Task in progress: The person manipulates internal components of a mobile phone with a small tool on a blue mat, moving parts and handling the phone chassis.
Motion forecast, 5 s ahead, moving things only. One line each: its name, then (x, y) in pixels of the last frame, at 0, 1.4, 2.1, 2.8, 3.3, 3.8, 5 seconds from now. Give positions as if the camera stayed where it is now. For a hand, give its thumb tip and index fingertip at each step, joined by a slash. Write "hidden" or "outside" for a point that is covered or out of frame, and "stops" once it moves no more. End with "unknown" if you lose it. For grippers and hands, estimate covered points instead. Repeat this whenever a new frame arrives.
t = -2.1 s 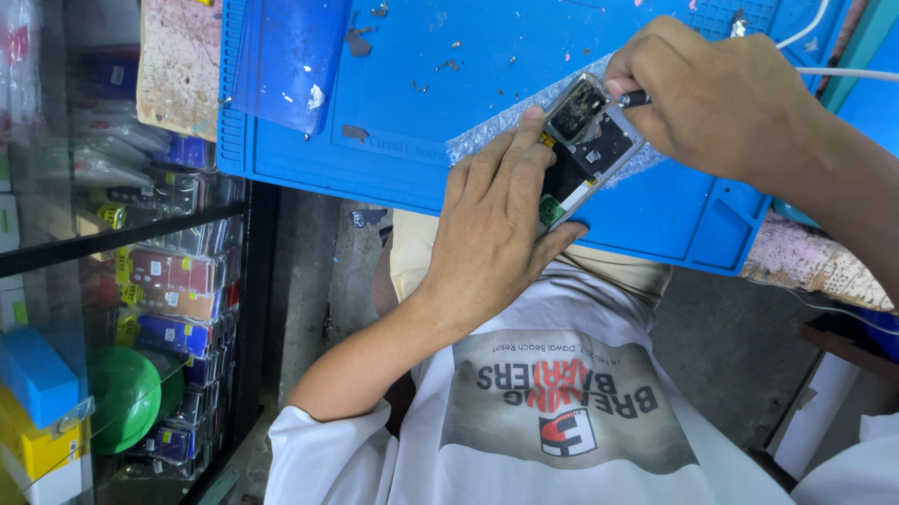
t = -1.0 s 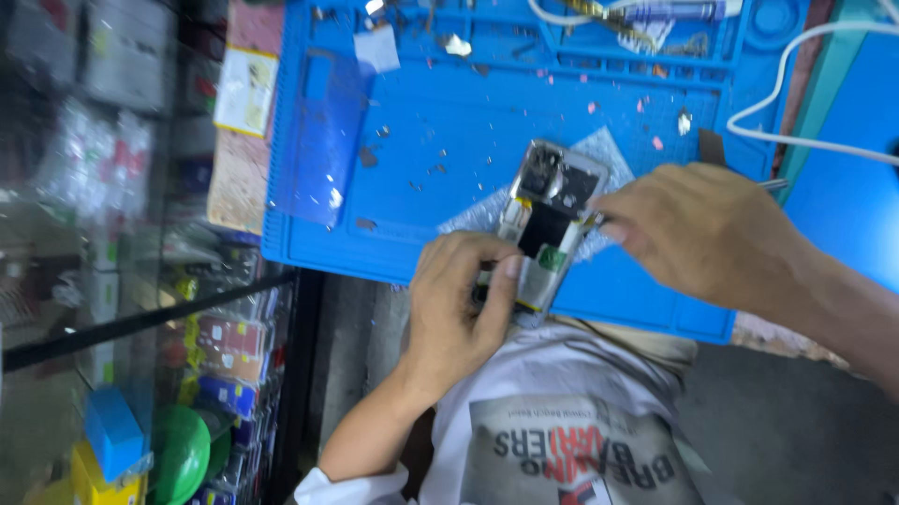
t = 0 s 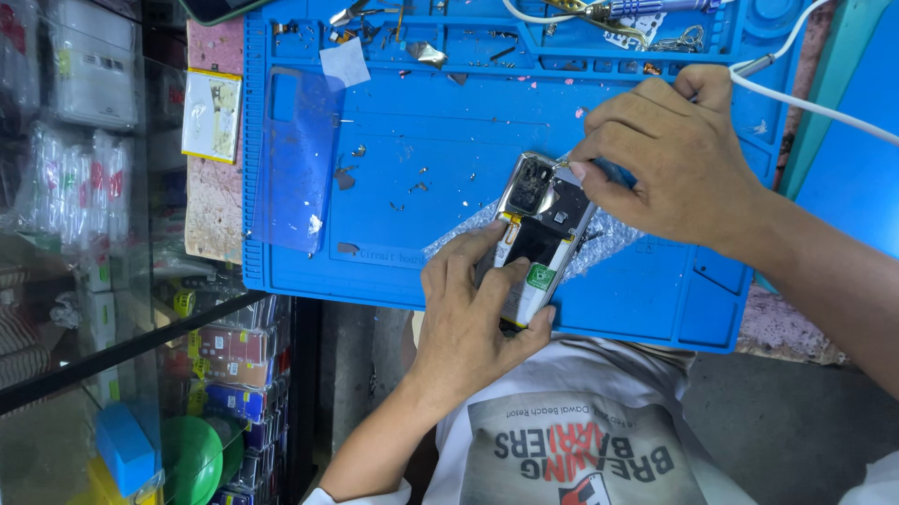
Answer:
opened smartphone: (532, 243) (537, 252) (571, 247) (555, 246) (551, 247) (531, 249) (551, 239)
precision screwdriver: (663, 111) (717, 114) (696, 135) (700, 135) (682, 159) (698, 163) (725, 216)
bubble wrap sheet: (537, 234) (537, 234) (537, 234) (537, 234) (537, 234) (537, 234) (558, 230)
left hand: (550, 316)/(522, 268) (557, 318)/(525, 264) (560, 212)/(557, 217) (542, 182)/(530, 177) (588, 225)/(582, 206) (584, 213)/(571, 219) (549, 305)/(561, 207)
right hand: (578, 172)/(584, 162) (626, 151)/(636, 142) (609, 179)/(620, 174) (608, 182)/(622, 173) (598, 212)/(618, 183) (601, 206)/(597, 155) (658, 213)/(657, 184)

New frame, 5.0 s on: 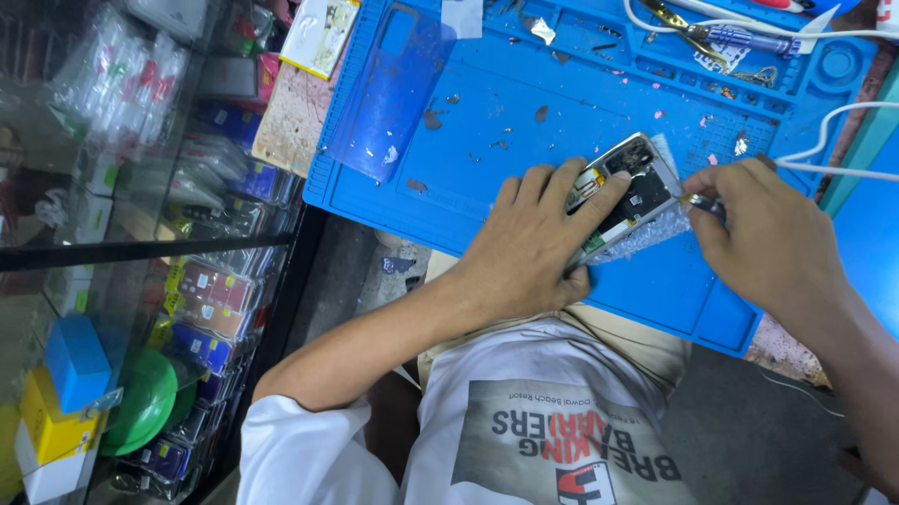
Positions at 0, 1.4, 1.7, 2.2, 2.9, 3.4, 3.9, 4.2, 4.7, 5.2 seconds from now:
precision screwdriver: (751, 224) (731, 102) (736, 110) (733, 115) (734, 117) (760, 105) (737, 121) (730, 117) (730, 125) (720, 131)
left hand: (579, 274)/(622, 174) (617, 310)/(597, 213) (618, 323)/(593, 227) (618, 326)/(590, 232) (623, 322)/(595, 227) (607, 216)/(601, 158) (608, 147)/(611, 137) (594, 151)/(600, 134) (597, 157)/(601, 142) (606, 286)/(583, 178)
right hand: (692, 212)/(695, 188) (629, 135)/(641, 127) (631, 136)/(643, 128) (626, 137)/(642, 133) (628, 147)/(640, 142) (663, 125)/(672, 134) (650, 146)/(663, 146) (648, 146)/(650, 142) (649, 150)/(648, 147) (636, 155)/(643, 155)

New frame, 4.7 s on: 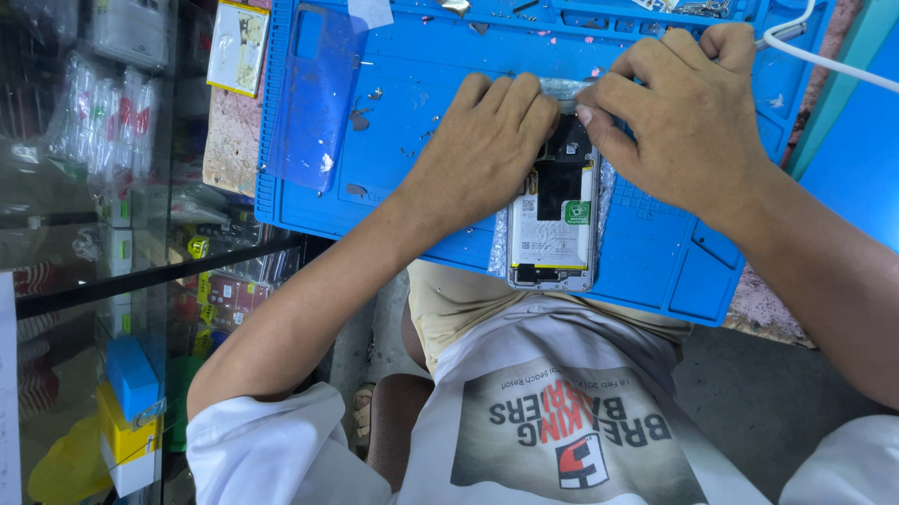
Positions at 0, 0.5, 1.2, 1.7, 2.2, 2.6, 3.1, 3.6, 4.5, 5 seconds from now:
opened smartphone: (558, 196) (559, 192) (548, 191) (549, 193) (541, 201) (543, 195) (547, 195) (538, 194) (557, 192) (554, 190)
precision screwdriver: (684, 70) (673, 80) (670, 79) (671, 83) (678, 72) (681, 64) (684, 67) (677, 70) (670, 67) (664, 84)
left hand: (542, 132)/(543, 116) (566, 269)/(521, 162) (565, 290)/(515, 196) (565, 293)/(518, 201) (551, 171)/(528, 113) (538, 139)/(543, 119) (537, 133)/(534, 123) (512, 172)/(480, 166) (572, 298)/(533, 187) (571, 302)/(531, 188)
right hand: (601, 113)/(599, 110) (588, 121)/(594, 121) (588, 133)/(595, 138) (593, 128)/(601, 129) (598, 119)/(615, 120) (609, 116)/(620, 116) (613, 114)/(621, 115) (607, 115)/(615, 116) (574, 107)/(587, 108) (567, 129)/(581, 128)

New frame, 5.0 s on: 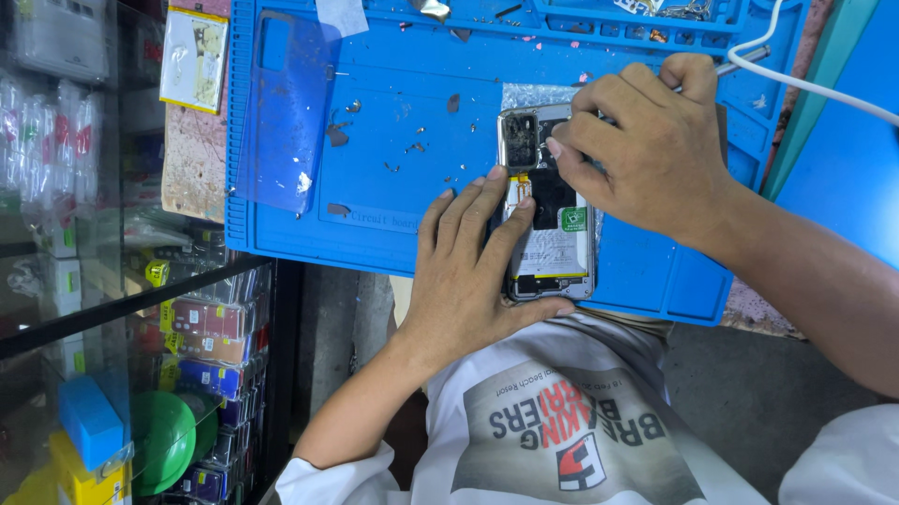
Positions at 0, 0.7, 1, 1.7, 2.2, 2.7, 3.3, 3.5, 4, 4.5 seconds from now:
opened smartphone: (548, 203) (550, 203) (544, 207) (543, 208) (547, 207) (545, 205) (564, 197) (579, 192) (584, 169) (559, 196)
precision screwdriver: (657, 98) (643, 107) (665, 94) (663, 93) (662, 87) (649, 113) (653, 99) (746, 75) (857, 104) (699, 216)
bubble wrap sheet: (553, 191) (553, 191) (553, 191) (553, 191) (553, 191) (553, 191) (544, 196) (558, 194) (578, 198) (556, 201)
left hand: (571, 316)/(526, 203) (576, 315)/(526, 204) (539, 187)/(531, 137) (503, 170)/(487, 162) (547, 323)/(526, 222) (548, 319)/(522, 225) (502, 221)/(531, 147) (511, 214)/(609, 99) (536, 224)/(532, 134) (523, 241)/(533, 141)
right hand: (561, 142)/(575, 141) (558, 160)/(577, 159) (572, 139)/(589, 143) (584, 135)/(605, 142) (577, 123)/(582, 125) (560, 155)/(574, 158) (567, 156)/(583, 149) (670, 105)/(685, 94) (735, 144)/(792, 100) (605, 292)/(622, 243)

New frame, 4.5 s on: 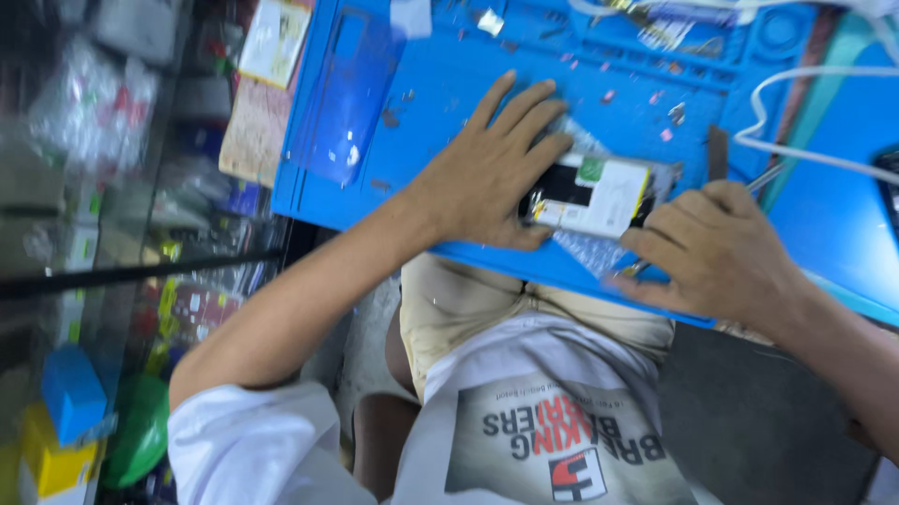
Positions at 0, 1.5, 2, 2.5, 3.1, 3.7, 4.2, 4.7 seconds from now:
opened smartphone: (579, 194) (602, 166) (600, 165) (600, 165) (600, 165) (601, 165) (599, 166) (585, 165)
precision screwdriver: (702, 222) (678, 140) (675, 137) (676, 136) (678, 143) (677, 142) (681, 152) (708, 133)
bubble wrap sheet: (576, 196) (579, 153) stops
left hand: (542, 230)/(564, 135) (545, 217)/(540, 125) (549, 218)/(539, 126) (551, 219)/(540, 130) (550, 219)/(538, 131) (550, 219)/(537, 131) (548, 218)/(539, 133) (556, 209)/(559, 187)
right hand: (612, 287)/(631, 242) (588, 176)/(599, 167) (587, 170)/(598, 172) (589, 176)/(607, 180) (590, 177)/(601, 180) (590, 178)/(606, 189) (583, 196)/(594, 189) (636, 172)/(640, 168)

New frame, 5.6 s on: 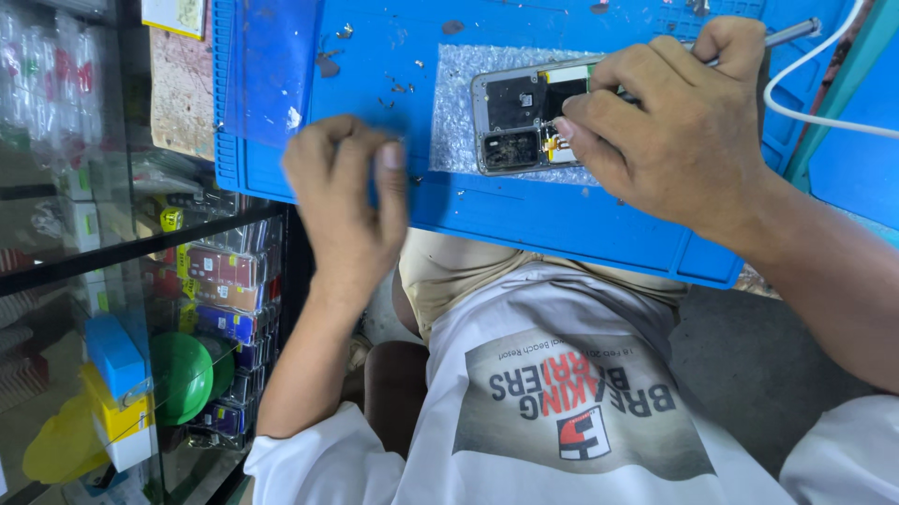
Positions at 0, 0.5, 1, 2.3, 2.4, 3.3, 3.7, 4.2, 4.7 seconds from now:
precision screwdriver: (684, 76) (678, 75) (676, 72) (668, 79) (668, 72) (666, 79) (666, 79) (664, 80) (703, 76)
left hand: (406, 156)/(384, 126) (510, 181)/(471, 75) (513, 178)/(478, 77) (531, 178)/(536, 140) (528, 178)/(536, 148) (541, 182)/(538, 153) (534, 183)/(545, 153) (529, 172)/(537, 135) (351, 183)/(339, 184)
right hand: (584, 129)/(591, 124) (568, 129)/(591, 135) (564, 124)/(580, 127) (571, 142)/(591, 110) (569, 137)/(591, 105) (575, 135)/(591, 100) (576, 134)/(598, 103) (579, 132)/(597, 101) (592, 165)/(631, 118)

